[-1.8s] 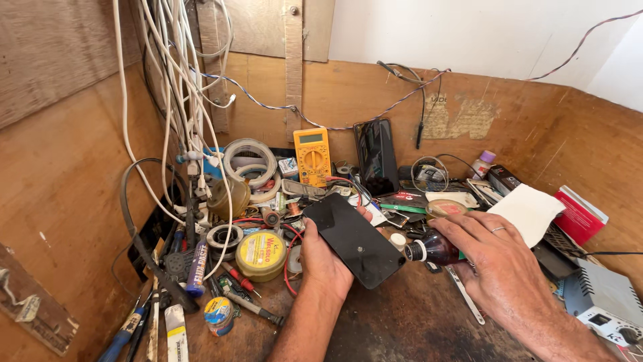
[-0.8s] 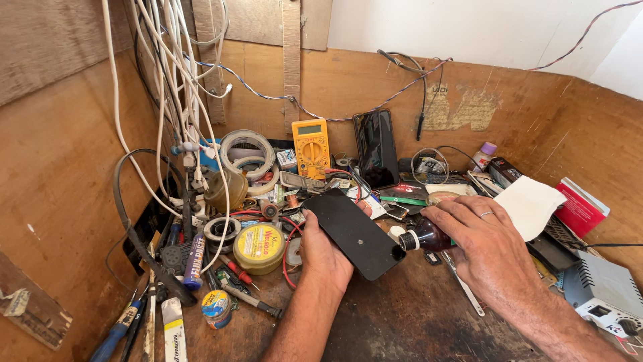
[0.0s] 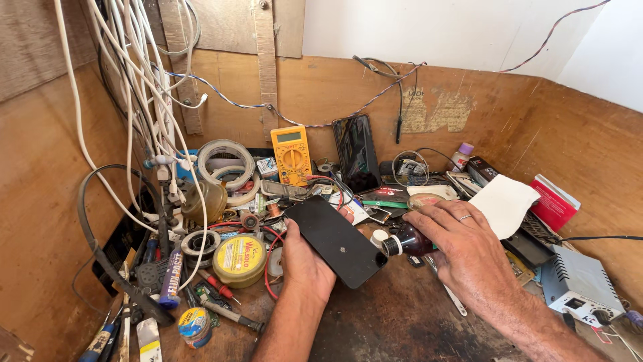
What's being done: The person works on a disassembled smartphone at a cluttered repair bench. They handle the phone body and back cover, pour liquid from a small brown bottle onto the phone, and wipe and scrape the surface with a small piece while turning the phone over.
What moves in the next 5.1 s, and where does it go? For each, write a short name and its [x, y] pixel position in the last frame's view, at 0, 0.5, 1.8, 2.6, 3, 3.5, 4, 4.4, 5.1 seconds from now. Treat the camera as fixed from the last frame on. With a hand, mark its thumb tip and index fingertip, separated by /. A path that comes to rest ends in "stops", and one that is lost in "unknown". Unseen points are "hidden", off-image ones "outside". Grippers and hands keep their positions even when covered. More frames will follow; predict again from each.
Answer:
black smartphone with a small spot on its screen: [336, 241] [338, 242] [349, 251] [354, 257] [358, 261] [359, 263] [360, 263] stops
small brown bottle: [417, 239] [416, 239] [422, 248] [413, 241] [412, 238] [411, 234] [407, 228] stops
left hand: [288, 218]/[326, 205] [290, 218]/[332, 204] [303, 221]/[343, 211] [311, 221]/[348, 218] [316, 222]/[349, 220] [318, 224]/[351, 222] [318, 225]/[348, 225] [323, 224]/[354, 225] [325, 224]/[355, 224]
right hand: [437, 258]/[407, 212] [434, 260]/[405, 214] [434, 268]/[409, 218] [426, 261]/[404, 214] [423, 258]/[404, 212] [420, 256]/[403, 210] [415, 250]/[402, 210] stops

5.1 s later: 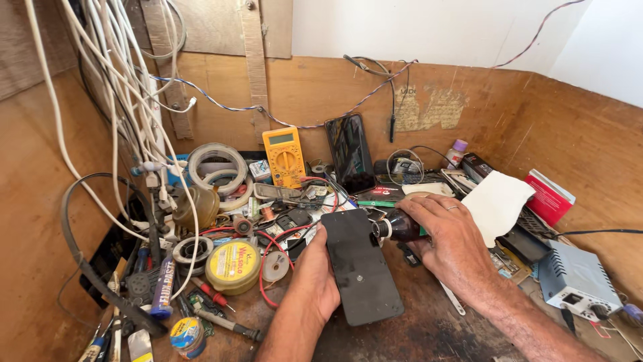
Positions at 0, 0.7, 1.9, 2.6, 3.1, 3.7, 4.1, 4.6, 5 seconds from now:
black smartphone with a small spot on its screen: [361, 265] [366, 270] [368, 269] [356, 257] [339, 245] [330, 239] [330, 239] [351, 239] [351, 237]
small brown bottle: [407, 224] [409, 218] [411, 219] [419, 244] [418, 259] [398, 268] [394, 267] [423, 242] [432, 244]
left hand: [320, 226]/[351, 224] [329, 227]/[369, 227] [326, 225]/[365, 224] [312, 219]/[351, 215] [293, 214]/[332, 203] [284, 215]/[312, 200] [283, 216]/[311, 203] [300, 215]/[339, 198] [301, 208]/[346, 191]
right hand: [412, 248]/[399, 206] [414, 240]/[403, 201] [421, 238]/[406, 200] [426, 266]/[411, 217] [423, 282]/[407, 229] [420, 290]/[388, 234] [419, 287]/[386, 234] [409, 269]/[411, 219] [426, 276]/[423, 217]

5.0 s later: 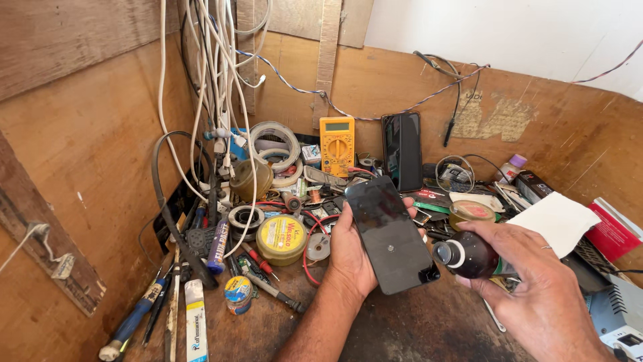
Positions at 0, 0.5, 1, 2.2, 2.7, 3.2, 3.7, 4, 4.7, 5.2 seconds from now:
black smartphone with a small spot on its screen: [391, 234] [381, 230] [379, 229] [373, 230] [385, 233] [387, 238] [388, 239] [392, 242] [402, 249] [410, 254]
small brown bottle: [477, 255] [474, 262] [465, 261] [432, 273] [504, 247] [474, 264] [429, 271] [430, 269] [428, 264] [495, 237]
left hand: [344, 197]/[393, 188] [333, 200]/[377, 189] [332, 200]/[376, 188] [327, 201]/[369, 192] [338, 201]/[390, 195] [345, 202]/[392, 203] [350, 200]/[395, 210] [356, 204]/[400, 215] [367, 212]/[412, 215] [382, 217]/[420, 217]
right hand: [466, 286]/[471, 227] [483, 293]/[469, 230] [483, 289]/[466, 232] [456, 299]/[429, 239] [475, 276]/[496, 220] [462, 294]/[465, 232] [449, 293]/[419, 234] [450, 291]/[418, 236] [449, 287]/[416, 233] [471, 266]/[487, 210]

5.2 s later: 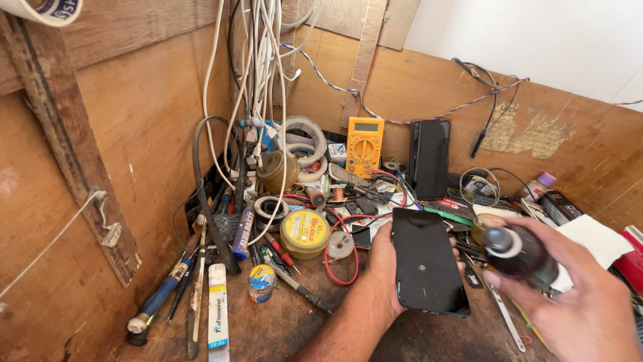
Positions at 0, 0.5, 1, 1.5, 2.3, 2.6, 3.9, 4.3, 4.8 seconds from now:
black smartphone with a small spot on its screen: [427, 261] [412, 246] [400, 240] [402, 250] [377, 287] [374, 287] [348, 293] [341, 273] [371, 294]
small brown bottle: [520, 253] [514, 294] [477, 269] [476, 255] [461, 256] [466, 255] [458, 252] stops
left hand: [401, 221]/[442, 226] [381, 211]/[425, 209] [372, 212]/[406, 201] [370, 220]/[410, 216] [370, 240]/[393, 256] [354, 235]/[399, 259] [332, 269]/[338, 270] [343, 314]/[303, 240] [357, 333]/[334, 249]
right hand: [492, 280]/[515, 225] [492, 297]/[520, 266] [453, 275]/[495, 253] [446, 260]/[489, 247] [435, 260]/[478, 246] [438, 257]/[481, 240] [433, 255]/[474, 240] [432, 255]/[472, 242] [431, 259]/[464, 227]

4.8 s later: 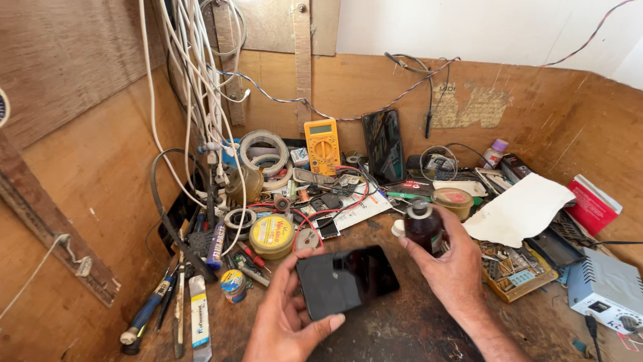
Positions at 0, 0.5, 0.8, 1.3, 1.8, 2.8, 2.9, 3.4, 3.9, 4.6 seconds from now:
small brown bottle: [425, 229] [394, 235] [385, 239] [387, 239] [382, 239] [398, 238] [403, 237] [405, 239] [393, 242] [396, 240]
right hand: [402, 240]/[427, 205] [397, 255]/[385, 214] [399, 256]/[378, 218] [403, 253]/[378, 217] [402, 253]/[375, 218] [418, 253]/[393, 217] [422, 255]/[398, 217] [419, 258]/[398, 216] [409, 258]/[388, 219] [415, 253]/[390, 218]

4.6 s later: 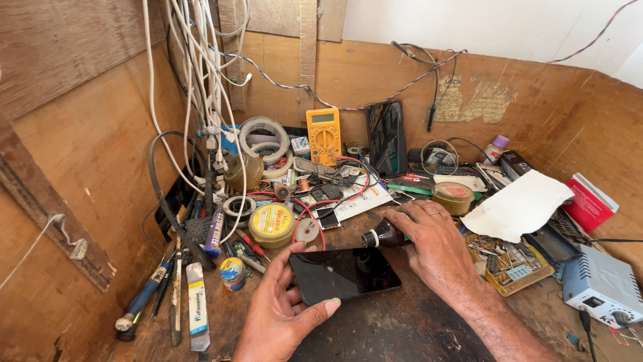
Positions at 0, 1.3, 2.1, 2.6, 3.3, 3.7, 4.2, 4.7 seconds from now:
black smartphone with a small spot on its screen: [345, 275] [338, 266] [330, 260] [326, 258] [321, 258] [329, 264] [345, 259] [340, 260]
small brown bottle: [394, 232] [409, 229] [416, 235] [417, 241] [439, 234] [417, 225] [416, 221] [408, 212]
left hand: [333, 302]/[300, 240] [322, 298]/[291, 237] [318, 294]/[285, 233] [313, 292]/[278, 233] [312, 290]/[277, 235] [329, 295]/[286, 241] [351, 309]/[303, 246] [332, 287]/[299, 245]
right hand: [412, 246]/[388, 210] [414, 250]/[404, 207] [413, 257]/[411, 209] [420, 265]/[414, 216] [419, 251]/[441, 211] [400, 234]/[427, 213] [399, 229]/[425, 214] [401, 231]/[425, 205]

